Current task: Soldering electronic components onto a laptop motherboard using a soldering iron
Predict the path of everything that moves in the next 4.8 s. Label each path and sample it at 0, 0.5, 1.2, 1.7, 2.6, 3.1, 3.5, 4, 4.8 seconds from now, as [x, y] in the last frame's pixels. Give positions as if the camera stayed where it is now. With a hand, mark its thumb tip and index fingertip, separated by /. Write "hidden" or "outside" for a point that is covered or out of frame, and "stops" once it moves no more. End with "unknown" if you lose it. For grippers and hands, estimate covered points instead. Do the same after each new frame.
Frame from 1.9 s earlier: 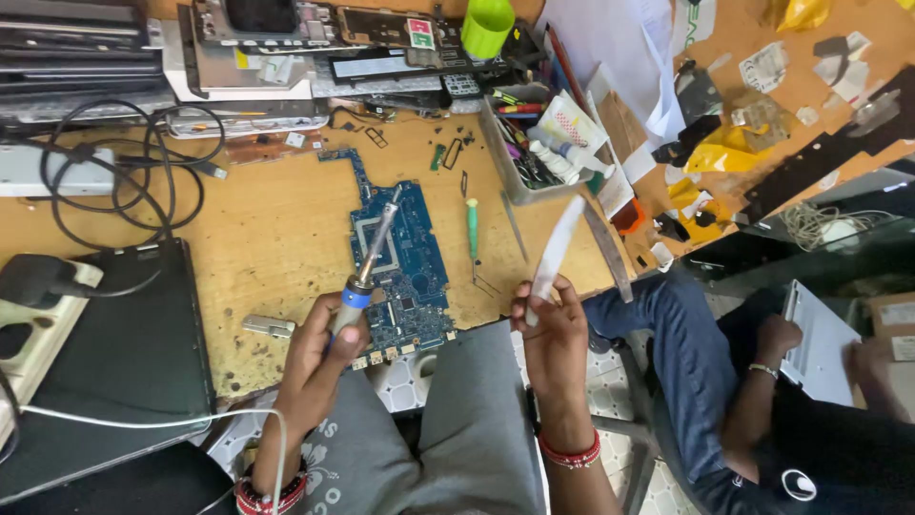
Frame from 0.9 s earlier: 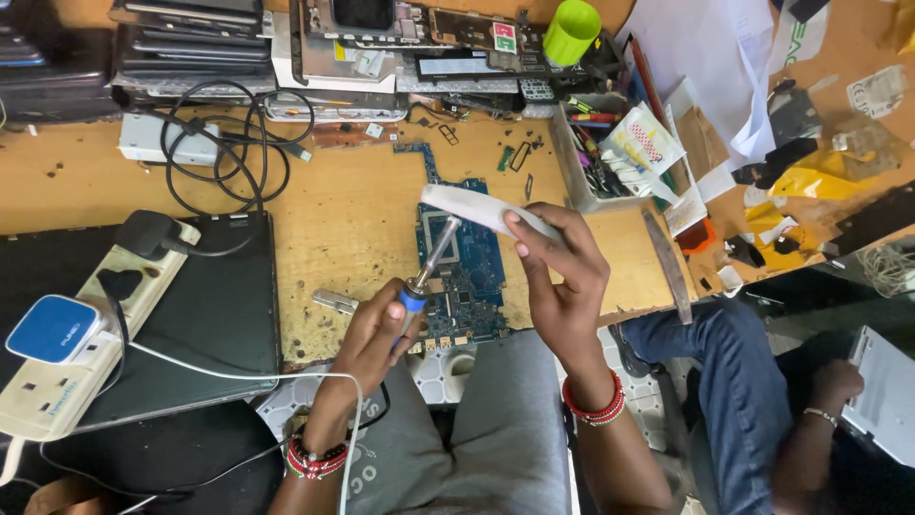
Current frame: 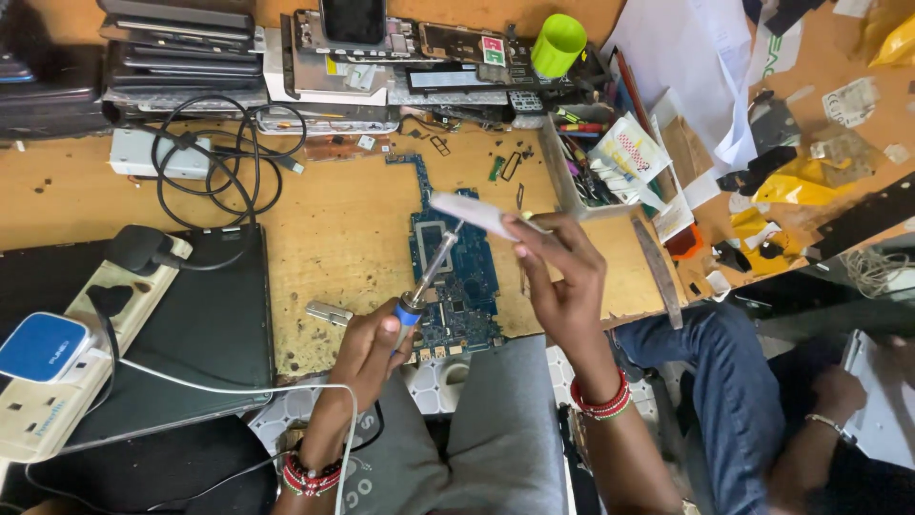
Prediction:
blue and grey soldering iron: [407, 312] [407, 312] [407, 314] [404, 326] [402, 323] stops
flat whitish file: [493, 220] [493, 217] [525, 199] [527, 213] [521, 227] [523, 223] [476, 245] [479, 235] [463, 246]
left hand: [392, 316]/[416, 345] [390, 318]/[413, 345] [392, 320]/[416, 349] [388, 334]/[422, 342] [389, 331]/[421, 333] [385, 331]/[411, 347] [384, 329]/[408, 353] stops
right hand: [520, 242]/[503, 223] [523, 239]/[502, 219] [557, 229]/[538, 202] [548, 241]/[544, 211] [551, 259]/[545, 232] [547, 254]/[546, 228] [504, 267]/[492, 246] [507, 268]/[502, 239] [500, 272]/[490, 245]

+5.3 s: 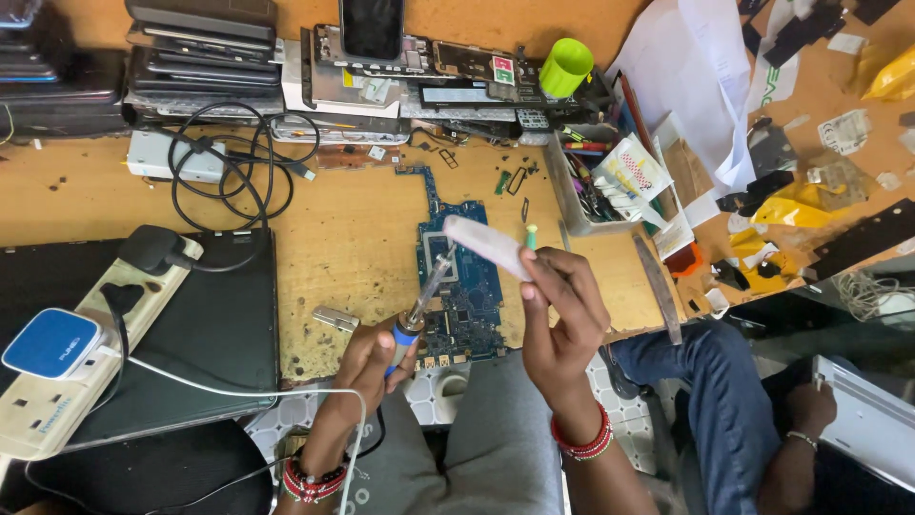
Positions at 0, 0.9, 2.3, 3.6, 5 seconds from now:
flat whitish file: [505, 252] [487, 257] [494, 260] [523, 244] [496, 266]
left hand: [390, 340]/[414, 361] [393, 340]/[416, 362] [399, 340]/[418, 364] [402, 339]/[433, 347] [395, 334]/[420, 368]
right hand: [528, 285]/[529, 253] [512, 286]/[507, 257] [530, 292]/[523, 264] [547, 275]/[545, 246] [533, 287]/[520, 266]

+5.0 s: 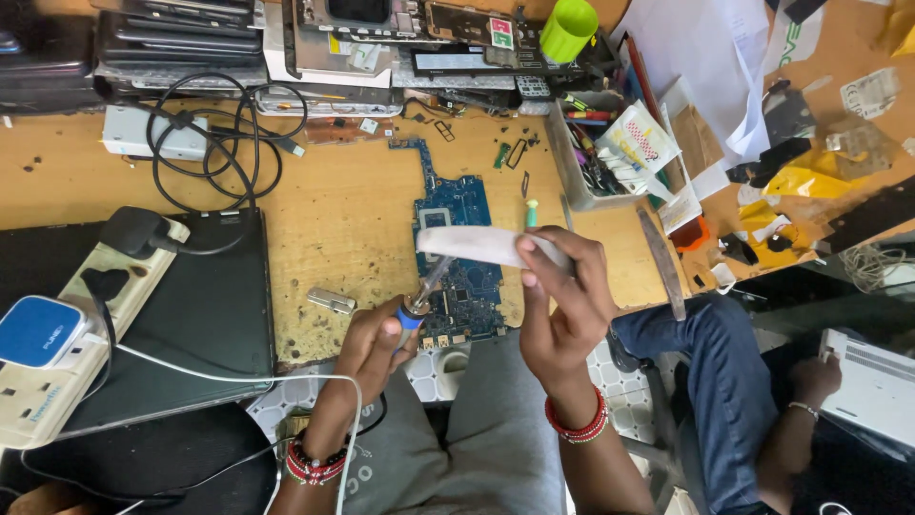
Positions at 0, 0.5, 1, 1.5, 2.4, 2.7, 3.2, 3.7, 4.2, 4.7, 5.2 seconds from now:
blue and grey soldering iron: [410, 316] [407, 317] [408, 321] [416, 316] [400, 312] [404, 316] [398, 304] [369, 280] [516, 321] [572, 232] [575, 224]
flat whitish file: [493, 246] [524, 219] [507, 216] [487, 234] [524, 218] [619, 249] [613, 258] [583, 225] stops
left hand: [390, 317]/[417, 351] [389, 316]/[414, 354] [390, 321]/[417, 351] [397, 322]/[418, 349] [379, 315]/[412, 346] [385, 318]/[413, 351] [382, 312]/[412, 329] [362, 300]/[390, 292] [466, 377]/[496, 310] [363, 305]/[347, 296] [363, 276]/[368, 279]
right hand: [533, 267]/[519, 245] [552, 252]/[543, 223] [539, 240]/[524, 217] [523, 251]/[503, 232] [551, 247]/[541, 227] [632, 279]/[638, 264] [620, 288]/[624, 277] [435, 350]/[424, 353] [478, 362]/[492, 346] [561, 276]/[568, 260] [588, 266]/[594, 244]

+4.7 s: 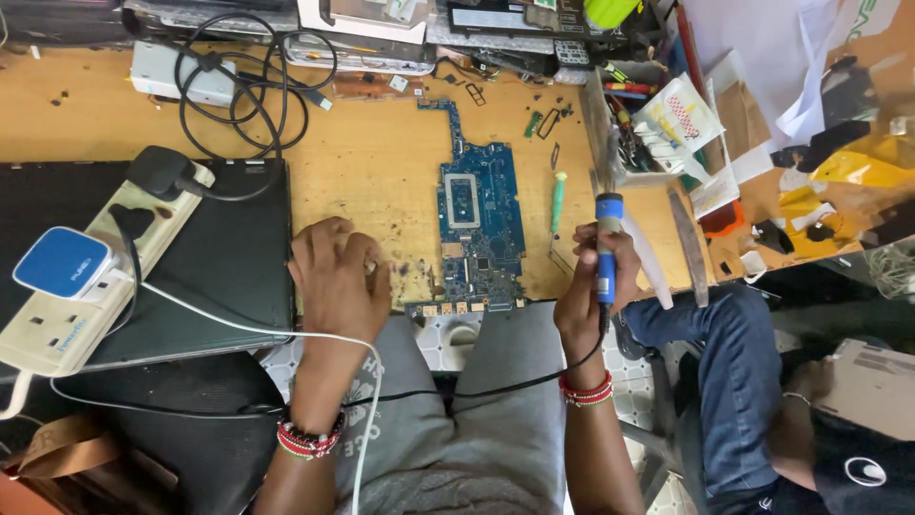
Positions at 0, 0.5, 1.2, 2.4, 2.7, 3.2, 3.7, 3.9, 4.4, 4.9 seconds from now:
blue and grey soldering iron: [609, 209] [611, 202] [601, 208] [572, 232] [562, 242] [558, 243] stops
left hand: [385, 270]/[371, 259] [389, 240]/[394, 244] [444, 229]/[448, 229] [449, 235]/[453, 234] [451, 234]/[455, 233] stops
right hand: [594, 254]/[601, 238] [621, 246]/[628, 225] [627, 248]/[626, 220] [617, 249]/[616, 237] [601, 255]/[611, 242] [595, 253]/[606, 245] stops

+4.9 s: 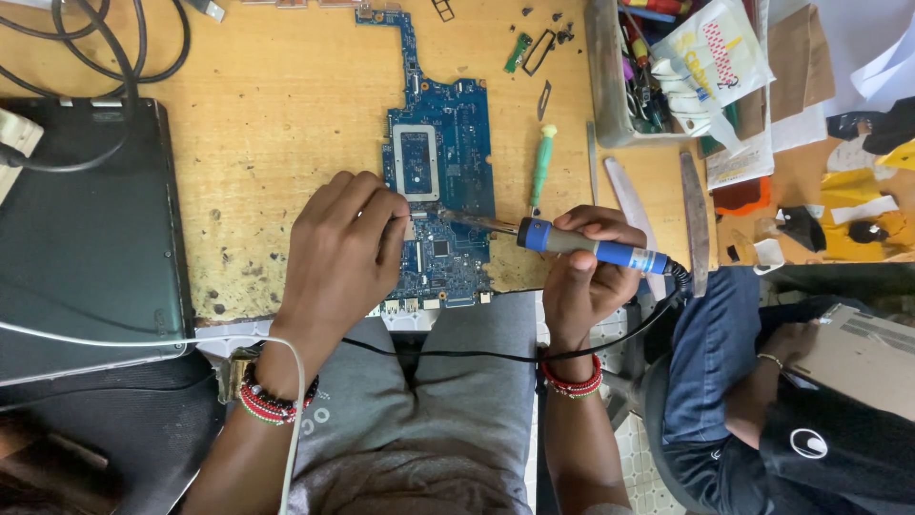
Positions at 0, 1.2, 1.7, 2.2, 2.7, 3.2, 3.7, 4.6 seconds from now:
left hand: [403, 210]/[402, 222] [392, 213]/[394, 216] [383, 210]/[388, 210] stops

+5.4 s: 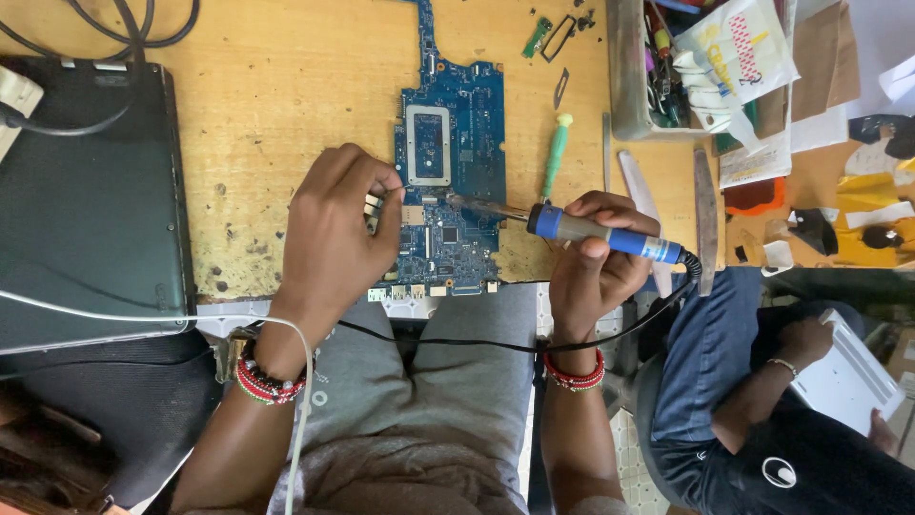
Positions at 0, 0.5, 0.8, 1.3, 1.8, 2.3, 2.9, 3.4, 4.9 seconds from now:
blue and grey soldering iron: [545, 220] [549, 224] [582, 203] [560, 212] [540, 216] stops
small tube of solder wire: [372, 205] [366, 198] [364, 180] hidden hidden hidden hidden hidden hidden
left hand: [391, 193]/[396, 193] [382, 183]/[386, 184] [378, 179]/[375, 169] [395, 191]/[381, 153] [400, 188]/[385, 156] [400, 186]/[385, 161] stops
right hand: [602, 243]/[610, 222] [605, 246]/[613, 226] [630, 244]/[653, 215] [618, 246]/[676, 185] [596, 248]/[649, 185] [594, 245]/[640, 185] [592, 245]/[622, 186] stops

